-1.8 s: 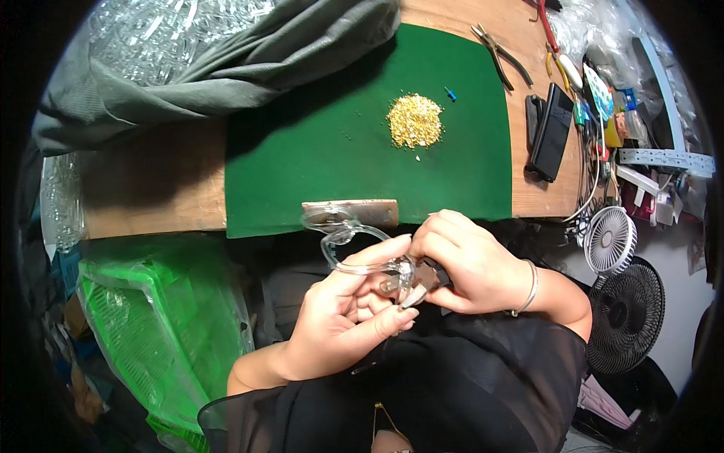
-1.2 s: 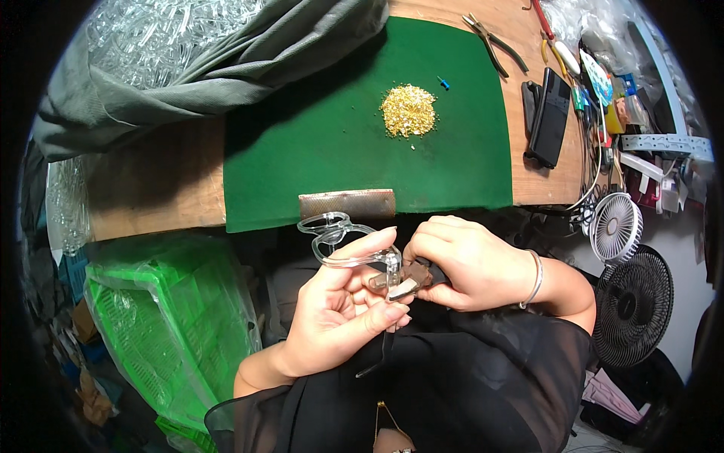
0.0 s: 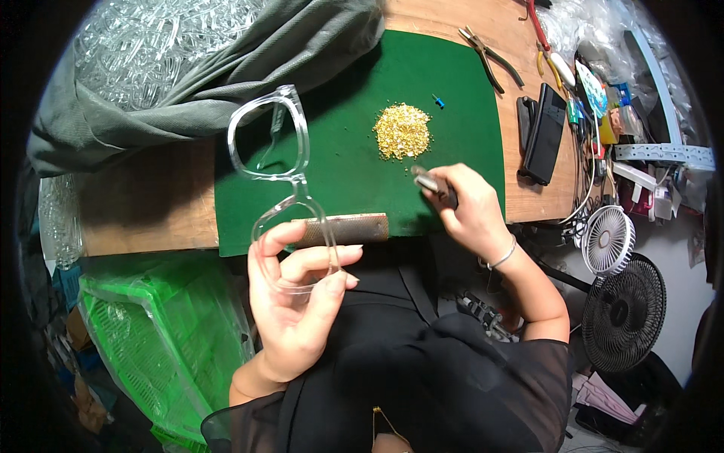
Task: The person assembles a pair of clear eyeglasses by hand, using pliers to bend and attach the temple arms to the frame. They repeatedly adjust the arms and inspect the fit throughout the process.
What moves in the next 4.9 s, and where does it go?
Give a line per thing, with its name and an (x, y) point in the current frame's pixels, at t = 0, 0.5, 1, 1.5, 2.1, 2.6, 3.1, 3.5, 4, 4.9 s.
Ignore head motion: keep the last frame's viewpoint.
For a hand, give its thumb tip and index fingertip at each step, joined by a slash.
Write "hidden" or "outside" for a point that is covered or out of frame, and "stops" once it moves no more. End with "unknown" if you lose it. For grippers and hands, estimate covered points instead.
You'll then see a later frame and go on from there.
clear plastic eyeglass frame: (292, 189) (322, 192) (337, 204) (345, 204) (351, 208) (350, 211) (383, 225) (412, 229) (431, 235) (359, 247)
pliers with white padded jaw: (439, 188) (413, 170) (452, 293) (456, 306) (455, 308) (432, 276) (421, 294) (423, 301) (417, 300) (406, 297)
left hand: (339, 277)/(292, 218) (380, 290)/(269, 204) (384, 298)/(298, 216) (382, 299)/(301, 219) (388, 299)/(306, 228) (385, 307)/(306, 229) (394, 305)/(388, 270) (379, 311)/(396, 282) (382, 314)/(402, 290) (385, 314)/(358, 277)
right hand: (434, 194)/(434, 176) (412, 179)/(419, 167) (389, 296)/(397, 282) (389, 305)/(394, 292) (391, 308)/(395, 292) (417, 276)/(414, 255) (421, 279)/(403, 263) (417, 279)/(410, 265) (412, 273)/(415, 266) (406, 268)/(402, 261)

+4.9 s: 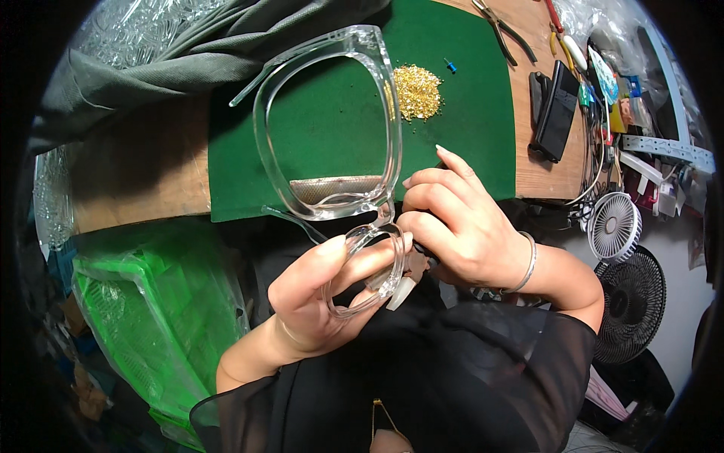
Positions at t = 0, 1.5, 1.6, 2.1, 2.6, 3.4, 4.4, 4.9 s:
clear plastic eyeglass frame: (368, 204) (311, 137) (299, 145) (325, 136) (354, 144) (367, 148) (385, 153) (392, 173)
pliers with white padded jaw: (415, 265) (448, 129) (429, 135) (427, 128) (485, 277) (484, 270) (488, 262) (442, 246)
left hand: (393, 283)/(368, 235) (368, 249)/(252, 149) (364, 257)/(242, 159) (391, 242)/(285, 153) (404, 266)/(312, 165) (411, 263)/(320, 161) (412, 269)/(343, 171) (410, 284)/(357, 184)
right hand: (416, 233)/(413, 224) (437, 140)/(445, 131) (432, 145)/(434, 133) (422, 137)/(430, 129) (415, 266)/(414, 247) (409, 268)/(417, 247) (415, 274)/(417, 257) (434, 244)/(431, 221)

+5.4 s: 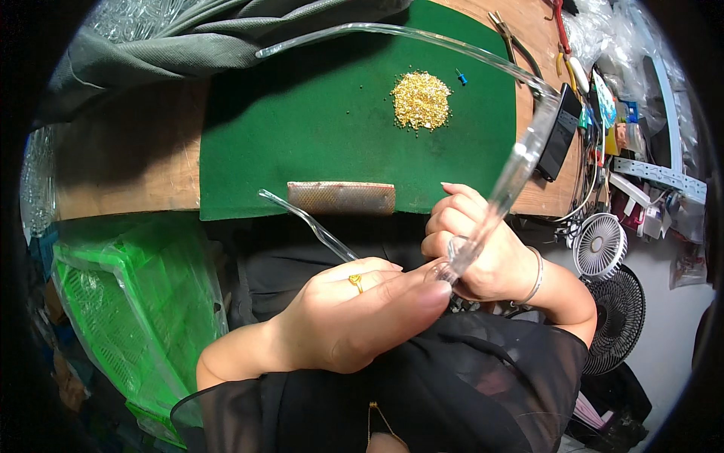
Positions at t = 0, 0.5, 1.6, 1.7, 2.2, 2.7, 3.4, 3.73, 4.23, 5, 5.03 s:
clear plastic eyeglass frame: (492, 215) (514, 234) (453, 196) (442, 183) (435, 183) (355, 149) (324, 111) (315, 101) (314, 108) (279, 185) (298, 202)
pliers with white padded jaw: hidden hidden hidden hidden hidden (437, 207) (470, 158) (463, 181) (472, 176) (428, 180) (435, 171)
left hand: (404, 300)/(439, 271) (413, 310)/(438, 287) (399, 278)/(423, 240) (402, 258)/(423, 230) (386, 271)/(404, 229) (387, 267)/(314, 153) (398, 286)/(252, 114) (331, 232)/(257, 103) (220, 188)/(274, 102) (283, 251)/(258, 158) (289, 247)/(278, 182)
right hand: (436, 262)/(432, 245) (433, 260)/(437, 248) (408, 244)/(408, 230) (399, 239)/(400, 224) (383, 241)/(376, 219) (416, 232)/(428, 197) (433, 165)/(425, 161) (426, 178)/(424, 178) (433, 174)/(431, 175) (442, 187)/(436, 150) (446, 182)/(442, 150)

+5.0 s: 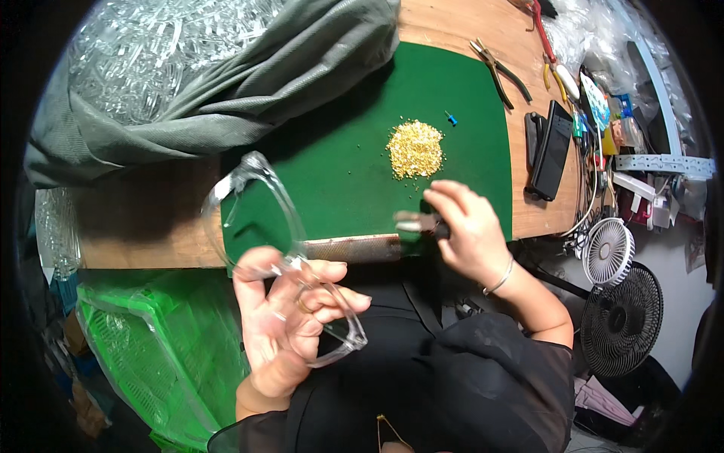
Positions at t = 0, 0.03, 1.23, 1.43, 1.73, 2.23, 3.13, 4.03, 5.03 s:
clear plastic eyeglass frame: (292, 263) (309, 274) (395, 320) (400, 322) (402, 322) (408, 325) (406, 326) (387, 332) (390, 333)
pliers with white padded jaw: (428, 223) (433, 214) (478, 328) (488, 326) (489, 314) (492, 316) (494, 310) (436, 304) (426, 311)
left hand: (301, 316)/(272, 237) (305, 312)/(291, 256) (412, 344)/(408, 288) (414, 351)/(413, 294) (414, 354)/(416, 296) (417, 357)/(422, 301) (414, 358)/(418, 303) (400, 361)/(410, 318) (392, 345)/(401, 316)
right hand: (442, 228)/(432, 196) (445, 222)/(437, 194) (413, 313)/(423, 292) (422, 316)/(426, 299) (422, 314)/(429, 299) (429, 315)/(433, 301) (429, 316)/(433, 302) (439, 309)/(432, 289) (427, 302)/(429, 290)

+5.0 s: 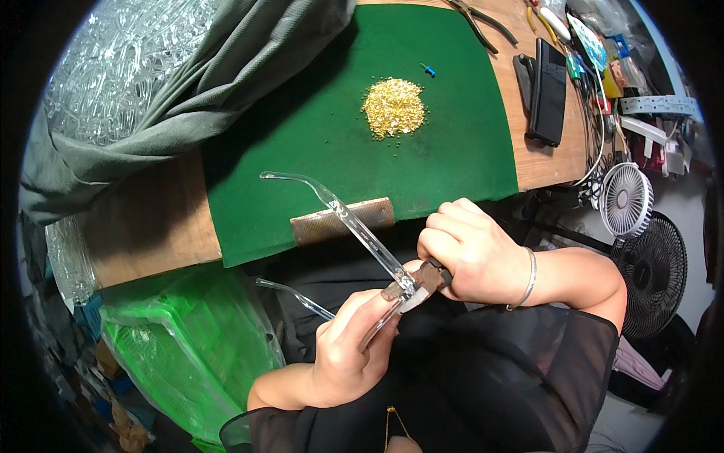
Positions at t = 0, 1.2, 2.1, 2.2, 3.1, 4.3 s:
clear plastic eyeglass frame: (388, 306) (389, 312) (334, 335) (334, 336) (371, 267) (399, 300)
pliers with white padded jaw: (428, 279) (428, 274) (403, 200) (393, 202) (407, 150) (487, 278)
left hand: (393, 318)/(396, 285) (398, 323)/(398, 294) (339, 345)/(347, 259) (333, 344)/(345, 258) (393, 293)/(374, 234) (410, 327)/(410, 273)
right hand: (429, 268)/(426, 254) (431, 270)/(424, 253) (415, 207)/(394, 164) (413, 206)/(392, 162) (408, 161)/(412, 151) (414, 289)/(419, 276)

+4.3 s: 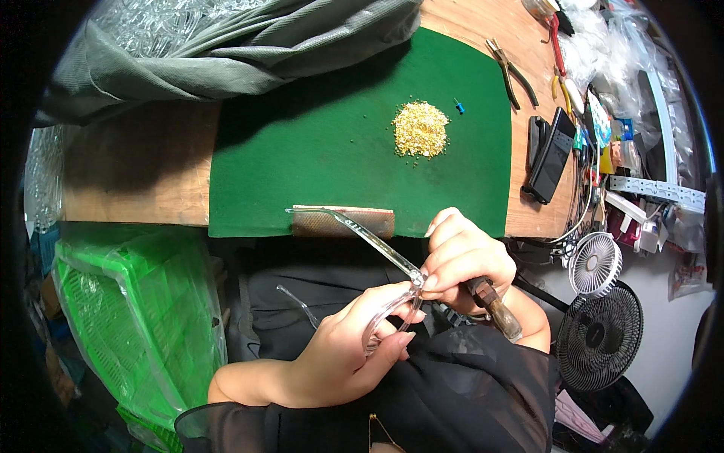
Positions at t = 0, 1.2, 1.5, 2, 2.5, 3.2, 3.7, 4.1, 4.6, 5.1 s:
clear plastic eyeglass frame: (394, 308) (389, 326) (391, 329) (377, 322) (374, 316) (367, 310) (363, 333) (340, 340) (347, 286) (344, 327)
pliers with white padded jaw: (488, 298) (427, 299) (424, 304) (414, 300) (413, 290) (406, 289) (424, 231) (438, 227) (398, 208) (407, 209)
left hand: (399, 336)/(410, 283) (386, 341)/(401, 314) (380, 335)/(402, 313) (360, 328)/(392, 307) (368, 319)/(391, 299) (365, 312)/(383, 296) (368, 348)/(390, 268) (331, 333)/(376, 254) (373, 320)/(363, 242) (355, 340)/(371, 245)
right hand: (417, 298)/(427, 286) (422, 293)/(423, 278) (425, 296)/(423, 280) (417, 294)/(422, 279) (417, 291)/(415, 264) (402, 276)/(420, 267) (415, 239)/(415, 219) (421, 227)/(421, 219) (415, 215)/(409, 172) (422, 218)/(415, 175)

